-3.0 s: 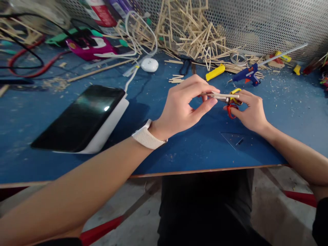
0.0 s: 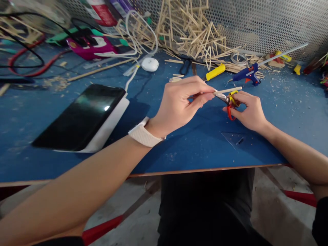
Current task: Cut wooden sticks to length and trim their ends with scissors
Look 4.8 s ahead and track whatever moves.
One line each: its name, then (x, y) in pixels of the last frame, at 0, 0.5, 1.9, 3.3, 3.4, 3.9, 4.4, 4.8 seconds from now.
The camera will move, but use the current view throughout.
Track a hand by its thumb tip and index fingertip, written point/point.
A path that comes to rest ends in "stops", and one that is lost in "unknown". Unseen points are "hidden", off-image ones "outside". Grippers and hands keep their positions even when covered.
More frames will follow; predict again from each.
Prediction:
left hand: (213, 93)/(224, 96) (215, 94)/(221, 96) (212, 94)/(220, 98) (215, 93)/(219, 100) (215, 93)/(220, 100) (215, 93)/(216, 106) (214, 98)/(220, 99) (216, 98)/(214, 101)

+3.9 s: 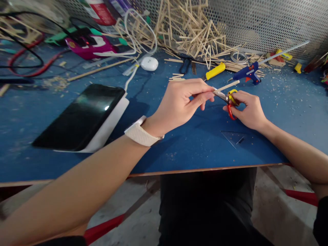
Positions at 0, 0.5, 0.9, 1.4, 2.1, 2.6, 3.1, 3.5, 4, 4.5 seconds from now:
thin wooden stick: (215, 92) (214, 94) (212, 94) (212, 94) (213, 95) (212, 96) (211, 87) (207, 95) (207, 91) (208, 90)
left hand: (215, 92)/(216, 106) (214, 97)/(220, 98) (216, 97)/(214, 100) (217, 93)/(212, 101) (218, 97)/(217, 108) (218, 97)/(214, 105) (218, 90)/(215, 100) (222, 88)/(220, 102) (221, 97)/(211, 102) (215, 95)/(212, 101)
right hand: (222, 107)/(234, 110) (222, 107)/(231, 110) (224, 108)/(231, 110) (222, 107)/(231, 110) (222, 107)/(231, 110) (223, 109)/(229, 109) (219, 112)/(231, 114) (223, 110)/(228, 115) (220, 113)/(231, 118) (219, 112)/(231, 117)

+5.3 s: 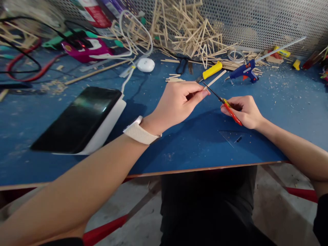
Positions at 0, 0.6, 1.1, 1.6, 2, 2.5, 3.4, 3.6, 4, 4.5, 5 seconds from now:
scissors with red and yellow handles: (225, 103) (225, 105) (225, 103) (225, 104) (224, 104) (224, 104) (225, 104) (226, 100) (227, 98) (234, 92) (228, 106)
thin wooden stick: (204, 89) (206, 92) (205, 89) (206, 87) (205, 87) (204, 87) (207, 90) (192, 73) (189, 70) (195, 75) (211, 96)
left hand: (207, 92)/(205, 102) (210, 93)/(215, 103) (207, 93)/(207, 101) (213, 90)/(205, 103) (208, 88)/(204, 96) (211, 88)/(198, 106) (214, 90)/(200, 108) (201, 68)/(198, 89) (194, 66)/(198, 85) (194, 77)/(205, 84) (207, 98)/(220, 93)
right hand: (216, 110)/(231, 116) (216, 112)/(231, 116) (215, 109)/(231, 116) (215, 110)/(231, 116) (216, 110)/(228, 116) (215, 110)/(230, 115) (216, 112)/(235, 113) (217, 106)/(235, 109) (222, 104)/(224, 98) (231, 98)/(228, 87) (235, 105)/(234, 106)

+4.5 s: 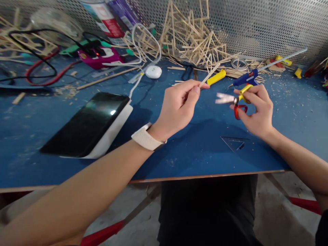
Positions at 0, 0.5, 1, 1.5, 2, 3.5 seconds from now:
scissors with red and yellow handles: (237, 100) (230, 112) (227, 112) stops
thin wooden stick: (201, 84) (215, 104) (218, 110) (218, 116) (219, 117) (215, 113)
left hand: (200, 86)/(210, 92) (211, 105)/(224, 101) (216, 112)/(221, 111) (222, 118)/(221, 120) (223, 118)/(224, 122) (220, 112)/(222, 115)
right hand: (234, 105)/(232, 95) (237, 111)/(237, 112) (226, 113)/(223, 110) (224, 117)/(225, 122) (225, 117)/(227, 125) (225, 119)/(225, 126)

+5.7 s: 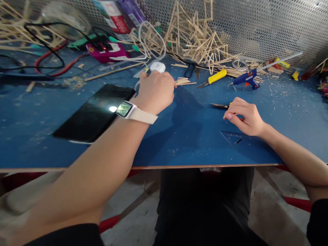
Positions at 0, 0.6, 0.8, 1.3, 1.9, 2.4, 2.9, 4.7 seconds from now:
thin wooden stick: (180, 85) (179, 85) (179, 84) (178, 83) (183, 83) (173, 83) stops
left hand: (185, 108)/(179, 98) (178, 92)/(177, 95) (182, 95)/(180, 92) (179, 92)/(180, 92) (183, 87)/(188, 92) (191, 93)/(199, 93) (204, 99)/(200, 104) (215, 96)/(215, 99)
right hand: (226, 116)/(225, 121) (226, 116)/(224, 121) (224, 117)/(223, 120) (222, 117)/(224, 121) (221, 124)/(221, 126) (262, 88)/(250, 91) (232, 103)/(230, 99) (239, 63)/(236, 64)

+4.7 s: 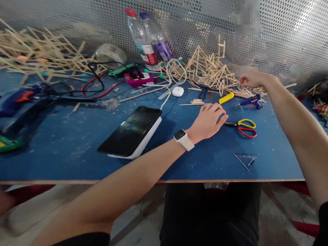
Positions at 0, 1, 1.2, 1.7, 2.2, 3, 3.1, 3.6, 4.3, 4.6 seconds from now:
long thin wooden stick: hidden (253, 111) (251, 112) (250, 114) (250, 118) (248, 116) (248, 116) (245, 112) stops
left hand: (226, 115)/(225, 117) (228, 116)/(232, 115) (229, 117)/(231, 116) (227, 117)/(230, 119) (228, 119)/(230, 121) (225, 114)/(228, 115) (225, 114)/(227, 115) (222, 111)/(223, 111) stops
right hand: (243, 87)/(241, 87) (259, 111)/(259, 110) (260, 113)/(259, 112) (254, 118)/(254, 115) (240, 129)/(240, 125) (260, 117)/(255, 121) (260, 117)/(254, 122) (267, 115)/(257, 119) stops

